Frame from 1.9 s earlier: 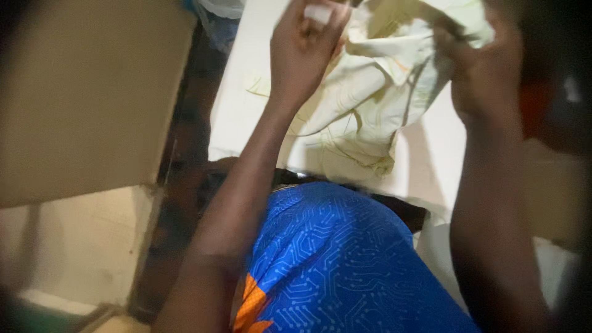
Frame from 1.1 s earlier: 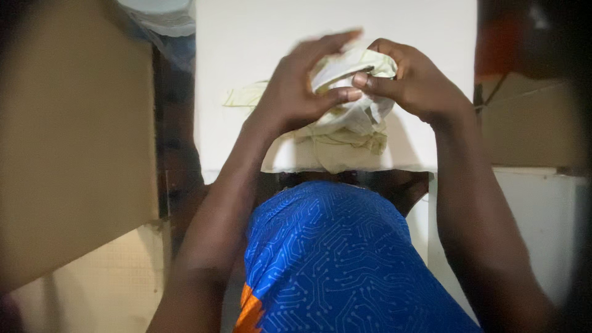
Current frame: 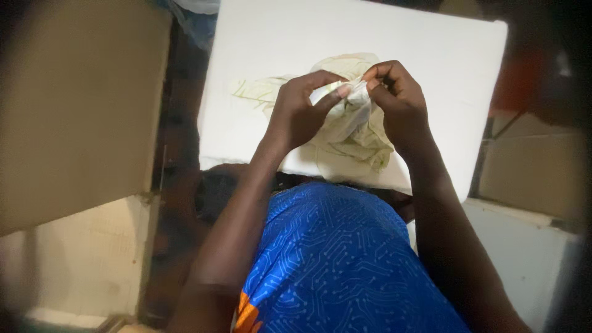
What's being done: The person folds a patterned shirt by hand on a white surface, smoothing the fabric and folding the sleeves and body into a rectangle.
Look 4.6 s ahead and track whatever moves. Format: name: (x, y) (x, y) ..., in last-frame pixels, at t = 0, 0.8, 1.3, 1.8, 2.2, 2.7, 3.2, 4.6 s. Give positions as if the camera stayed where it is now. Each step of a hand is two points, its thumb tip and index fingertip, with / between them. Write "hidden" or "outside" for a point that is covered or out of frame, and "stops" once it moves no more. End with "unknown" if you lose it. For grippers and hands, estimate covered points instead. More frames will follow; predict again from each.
pale cream patterned shirt: (347, 113) (351, 101) (347, 98) (336, 101) (330, 100) (312, 87) (275, 96) (279, 84)
left hand: (348, 91)/(342, 84) (356, 84)/(347, 79) (353, 78)/(347, 96) (320, 64)/(317, 76) (338, 105)/(330, 82) (289, 89)/(300, 86) (241, 76)/(252, 69) (210, 54)/(219, 46)
right hand: (371, 84)/(367, 81) (361, 90)/(366, 89) (362, 96)/(365, 93) (346, 115)/(352, 107) (348, 95)/(346, 77) (322, 137)/(316, 116) (329, 114)/(327, 104) (350, 36)/(386, 3)

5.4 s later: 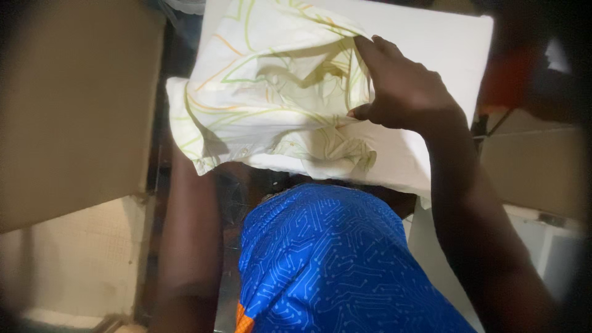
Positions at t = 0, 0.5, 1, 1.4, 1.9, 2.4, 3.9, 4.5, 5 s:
pale cream patterned shirt: (282, 93) (296, 86) (306, 87) (309, 80) (321, 94) (314, 107) (315, 107) (322, 106) (317, 105)
left hand: (213, 86)/(221, 76) (239, 89)/(245, 79) (268, 96)/(266, 78) (316, 37)/(311, 25) (304, 91)/(290, 89) (313, 44)/(301, 50) (294, 61)/(270, 43) (312, 89)/(302, 84) (316, 75)/(312, 79)
right hand: (352, 118)/(363, 35) (384, 59)/(386, 7) (386, 39)/(406, 5) (305, 106)/(326, 83) (352, 64)/(350, 63) (349, 68)/(368, 67) (341, 96)/(342, 94) (369, 80)/(370, 72) (334, 95)/(340, 86)

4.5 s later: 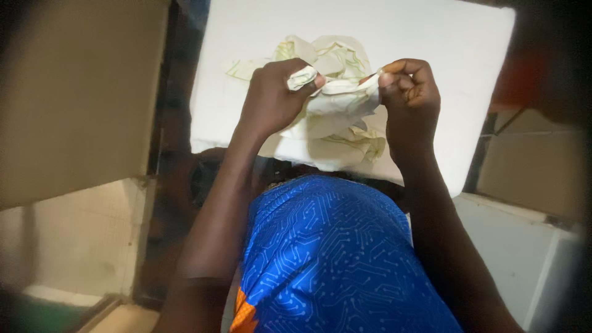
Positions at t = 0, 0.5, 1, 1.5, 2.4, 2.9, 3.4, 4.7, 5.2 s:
left hand: (323, 81)/(313, 75) (330, 67)/(324, 71) (339, 91)/(336, 57) (338, 92)/(334, 66) (314, 81)/(303, 64) (302, 54)/(302, 60) (323, 60)/(322, 63) (298, 104)/(288, 85) (242, 35)/(256, 31)
right hand: (385, 76)/(386, 68) (348, 90)/(355, 81) (345, 85)/(349, 79) (344, 92)/(343, 94) (387, 75)/(387, 76) (417, 79)/(420, 79) (334, 94)/(349, 82) (470, 87)/(463, 90) (444, 142)/(437, 144)

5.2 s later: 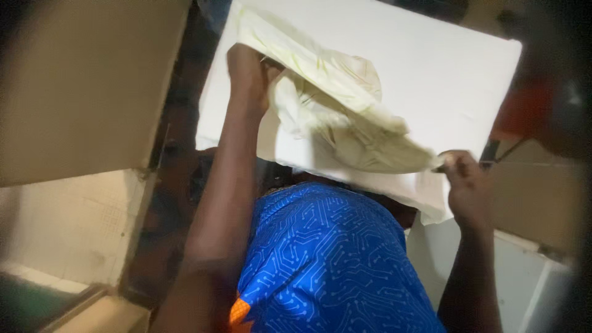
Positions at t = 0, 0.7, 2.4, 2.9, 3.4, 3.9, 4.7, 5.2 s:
pale cream patterned shirt: (333, 104) (309, 96) (367, 95) (415, 102) (398, 107) (358, 79) (333, 78) (318, 98)
left hand: (262, 39)/(274, 37) (305, 69)/(304, 62) (370, 6)/outside (323, 45)/(315, 15) (316, 60)/(309, 20) (378, 109)/(363, 75) (319, 102)/(315, 79) (306, 143)/(305, 126)
right hand: (446, 159)/(439, 161) (383, 89)/(381, 85) (465, 78)/(445, 71) (562, 95)/(514, 63) (474, 109)/(457, 82) (382, 76)/(375, 61) (371, 59)/(380, 48) (338, 150)/(351, 130)

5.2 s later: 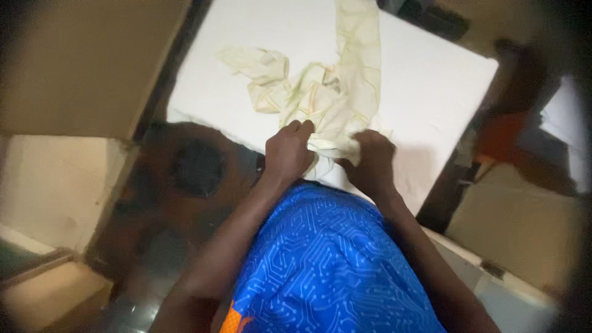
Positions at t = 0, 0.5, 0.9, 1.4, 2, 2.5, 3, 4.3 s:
left hand: (308, 150)/(308, 134) (290, 125)/(289, 108) (293, 133)/(286, 102) (313, 132)/(325, 121) (338, 110)/(331, 89) (325, 117)/(323, 100) (319, 108)/(322, 96) (318, 113)/(319, 100)
right hand: (338, 160)/(353, 142) (352, 114)/(353, 96) (345, 127)/(346, 108) (352, 109)/(364, 111) (361, 100)/(371, 93) (348, 119)/(360, 111) (355, 114)/(363, 104) (334, 106)/(336, 90)

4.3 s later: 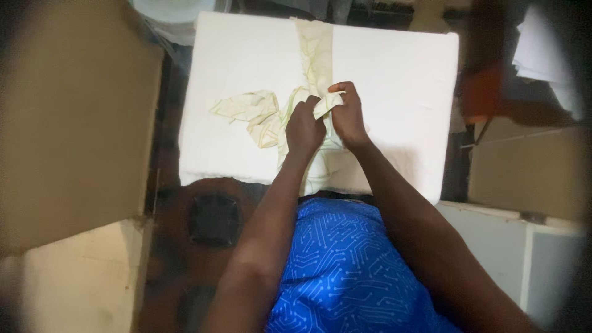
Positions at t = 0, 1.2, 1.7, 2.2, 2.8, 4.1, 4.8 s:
right hand: (333, 103)/(331, 89) (343, 103)/(344, 94) (331, 118)/(341, 108) (330, 110)/(334, 99) (328, 106)/(334, 95) (329, 106)/(334, 94) (332, 107)/(340, 91)

